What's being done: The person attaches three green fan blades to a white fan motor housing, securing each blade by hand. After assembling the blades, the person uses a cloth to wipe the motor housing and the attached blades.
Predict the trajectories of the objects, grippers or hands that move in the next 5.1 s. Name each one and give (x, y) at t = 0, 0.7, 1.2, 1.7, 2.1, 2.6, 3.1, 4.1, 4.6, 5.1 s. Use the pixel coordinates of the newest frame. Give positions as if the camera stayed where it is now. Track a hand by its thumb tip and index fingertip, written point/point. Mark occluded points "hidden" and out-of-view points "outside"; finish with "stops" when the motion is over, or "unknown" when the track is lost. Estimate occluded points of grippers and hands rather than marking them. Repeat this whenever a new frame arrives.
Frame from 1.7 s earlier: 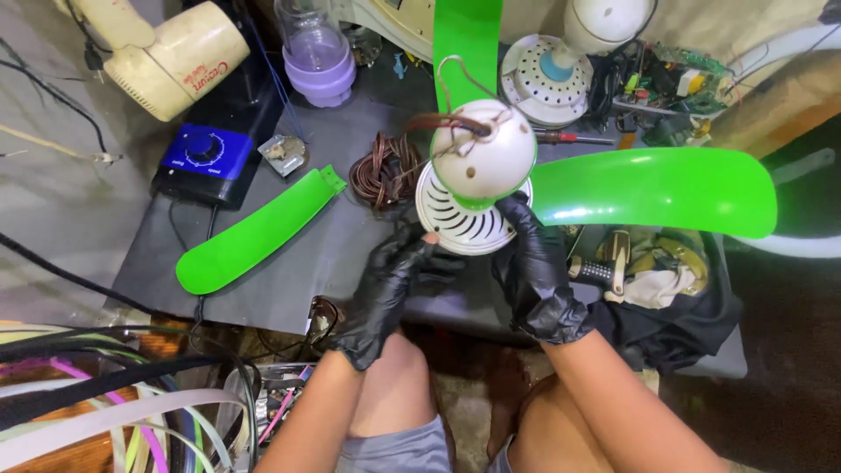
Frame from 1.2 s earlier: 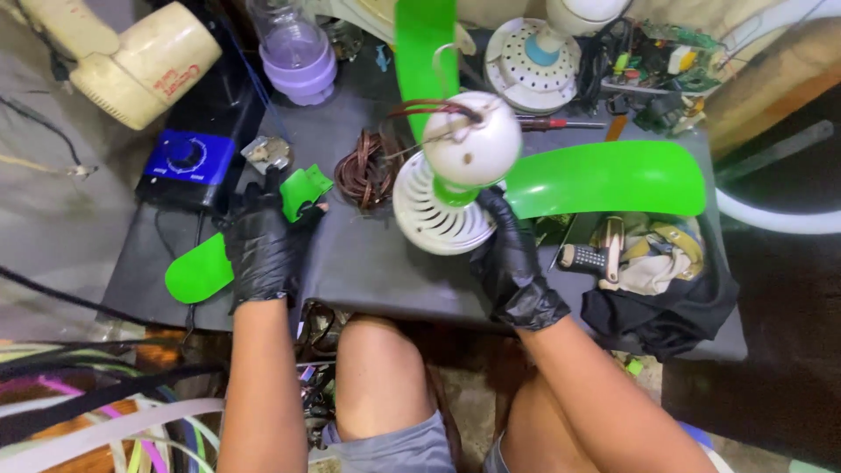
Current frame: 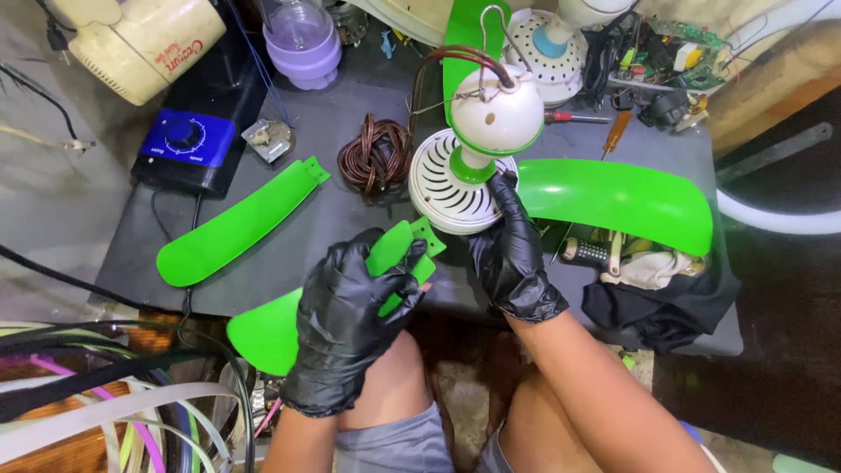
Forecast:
white fan motor housing with green blades: (473, 163) (450, 169) (447, 169) (441, 174) (445, 171) (437, 176) stops
green fan blade: (331, 300) (367, 313) (370, 315) (376, 322) (375, 324) (373, 329) (374, 333) (375, 337) (375, 335) (373, 327)
left hand: (413, 267)/(397, 262) (433, 263)/(412, 264) (434, 272)/(408, 257) (444, 273)/(417, 260) (439, 270)/(412, 258) (437, 279)/(406, 263) (435, 296)/(414, 257) (443, 278)/(405, 268) (442, 280)/(413, 275) (434, 271)/(403, 272)
right hand: (488, 170)/(490, 156) (467, 184)/(472, 169) (459, 181)/(464, 168) (455, 182)/(461, 170) (450, 182)/(455, 169) (449, 184)/(456, 172) (459, 200)/(466, 179) (451, 194)/(457, 189) (450, 197)/(458, 188) (426, 185)/(437, 183)

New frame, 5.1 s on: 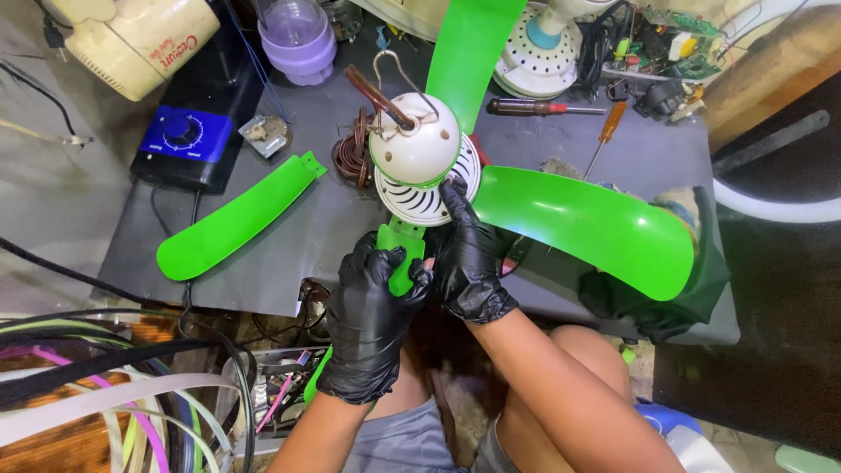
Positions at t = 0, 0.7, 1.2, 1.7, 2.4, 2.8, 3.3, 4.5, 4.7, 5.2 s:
white fan motor housing with green blades: (423, 166) (418, 168) (427, 161) (415, 169) (417, 167) (426, 159) (426, 171) (421, 180) (419, 181) (413, 187)
green fan blade: (368, 313) (367, 315) (386, 322) (385, 329) (379, 326) (385, 324) (398, 330) (393, 341) stops
left hand: (428, 259)/(398, 259) (411, 254)/(393, 258) (415, 251)/(394, 232) (391, 243)/(375, 243) (388, 238)/(378, 253) (406, 229)/(390, 214) (415, 234)/(392, 217) (415, 247)/(417, 251) (414, 246)/(414, 248) (410, 240)/(411, 238)
right hand: (418, 172)/(429, 171) (423, 177)/(425, 169) (444, 178)/(450, 166) (438, 181)/(444, 170) (435, 179)/(440, 174) (448, 178)/(448, 170) (441, 180)/(449, 160) (435, 190)/(455, 177) (437, 192)/(452, 182) (433, 195)/(434, 193)

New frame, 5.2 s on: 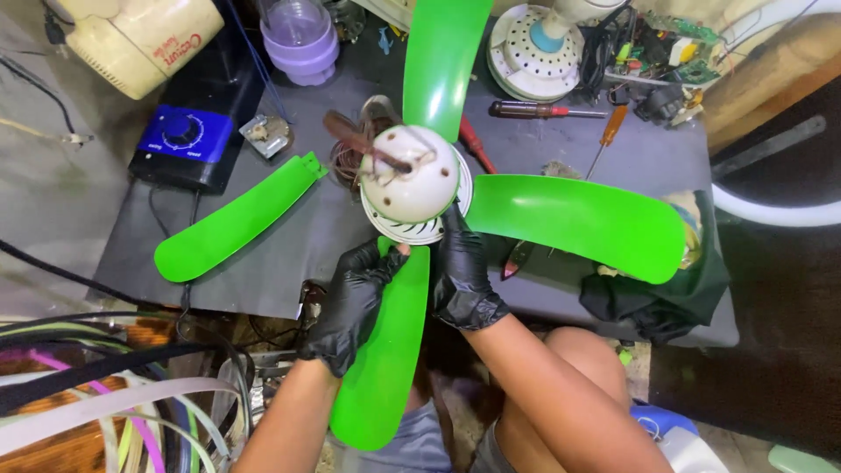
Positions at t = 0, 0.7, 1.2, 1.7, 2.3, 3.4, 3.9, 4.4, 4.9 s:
white fan motor housing with green blades: (415, 187) (421, 183) (440, 185) (434, 190) (456, 166) (454, 178) (449, 179) (447, 182) (438, 187)
green fan blade: (389, 342) (400, 338) (508, 350) (545, 346) (545, 343) (533, 342) (516, 340) (495, 350) (493, 353)
green fan blade: (238, 221) (238, 221) (238, 221) (239, 220) (302, 255) (276, 264) (265, 263) (269, 249) (274, 249)
left hand: (412, 240)/(413, 238) (411, 249)/(408, 246) (336, 219)/(332, 216) (287, 210)/(284, 183) (344, 271)/(350, 233) (361, 253)/(320, 218) (363, 246)/(331, 213) (360, 240)/(329, 206) (370, 236)/(341, 203)
right hand: (435, 195)/(436, 192) (443, 185)/(432, 202) (467, 173)/(458, 179) (463, 176)/(449, 173) (482, 176)/(472, 165) (490, 169)/(483, 167) (476, 177)/(473, 166) (471, 179)/(464, 162) (467, 185)/(460, 174)

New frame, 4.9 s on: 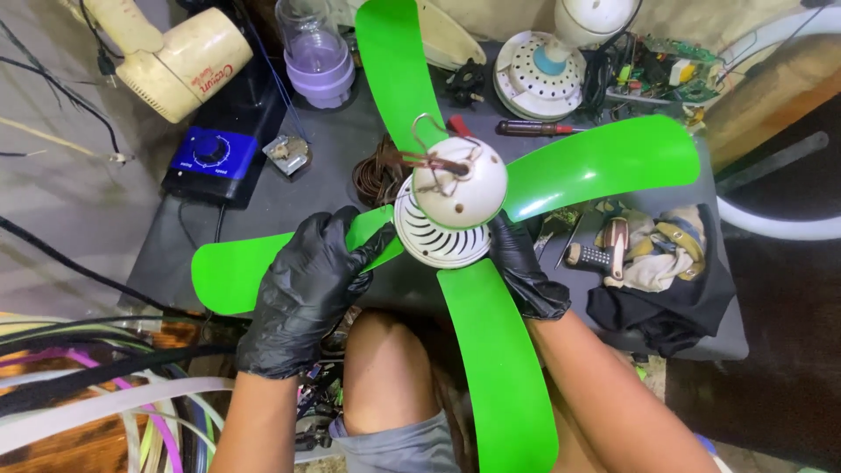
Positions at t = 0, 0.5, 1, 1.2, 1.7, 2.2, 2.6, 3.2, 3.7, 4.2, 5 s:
white fan motor housing with green blades: (449, 204) (433, 208) (437, 196) (449, 192) (459, 191) (436, 208) (418, 210) (410, 219) hidden hidden hidden
green fan blade: (502, 364) (461, 368) (433, 364) (433, 362) (439, 360) (439, 372) (440, 378) (407, 360) hidden hidden hidden
green fan blade: (297, 259) (285, 242) (291, 204) (303, 191) (309, 187) (288, 221) (274, 239) (260, 216) hidden hidden hidden
left hand: (385, 249)/(358, 218) (374, 243)/(354, 206) (406, 243)/(392, 214) (387, 235)/(382, 228) (409, 218)/(407, 213) (414, 220)/(424, 215) (387, 221)/(400, 207) unknown
right hand: (477, 202)/(470, 191) (469, 209)/(479, 197) (462, 186)/(462, 188) (462, 168)/(458, 174) (481, 186)/(478, 178) (478, 199)/(465, 188) (455, 204)/(447, 196) (441, 215)/(428, 213) (458, 228)/(455, 222) (467, 289)/(463, 258) (527, 254)/(529, 231)

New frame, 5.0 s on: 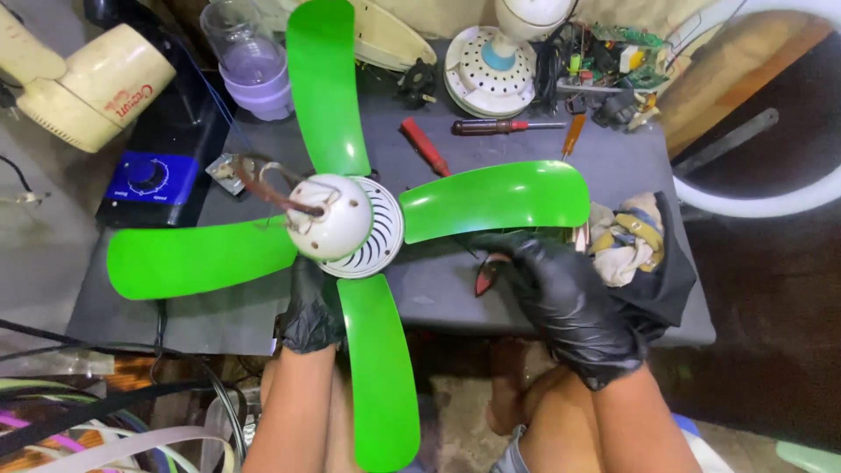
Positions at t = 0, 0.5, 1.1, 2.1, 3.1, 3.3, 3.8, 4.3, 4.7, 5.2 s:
beige rag with yellow and blue trim: (626, 240) (626, 240) (631, 246) (477, 266) (484, 268) (480, 269) (402, 215) (414, 253) (423, 225) (438, 225)
black cloth: (650, 292) (650, 292) (608, 307) (578, 308) stops
right hand: (486, 264)/(487, 239) (589, 246)/(576, 227) (637, 253)/(640, 213) (536, 268)/(505, 238) (474, 296)/(523, 230) (499, 275)/(503, 235) (397, 254)/(382, 190) (407, 279)/(400, 237) (427, 246)/(451, 179) (440, 230)/(457, 183)

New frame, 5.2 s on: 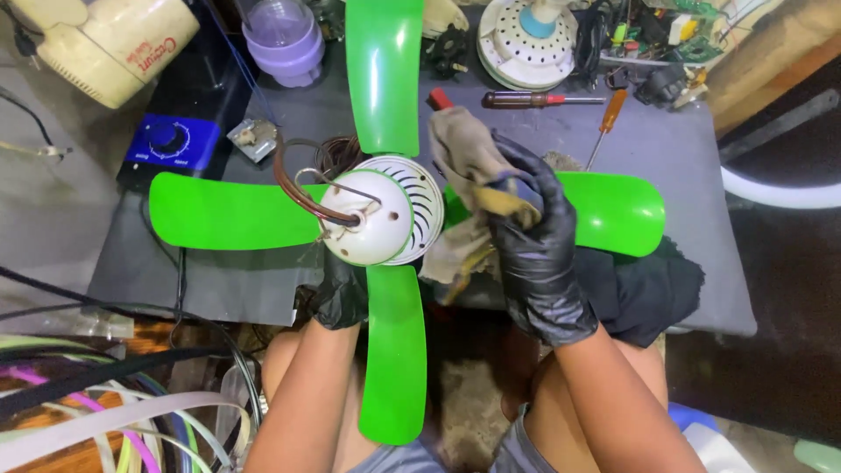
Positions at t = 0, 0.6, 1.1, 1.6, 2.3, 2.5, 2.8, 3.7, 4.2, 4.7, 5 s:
beige rag with yellow and blue trim: (476, 194) (441, 246) (417, 208) (429, 213) (432, 215) (452, 272) (425, 210) (440, 247) (493, 196) (453, 241) (448, 220)
right hand: (475, 202)/(497, 151) (451, 258)/(434, 204) (412, 217)/(412, 159) (431, 214)/(428, 165) (424, 266)/(409, 208) (452, 259)/(444, 224) (413, 258)/(400, 226) (439, 237)/(431, 202) (499, 224)/(516, 162) (463, 264)/(437, 218) (452, 231)/(445, 213)

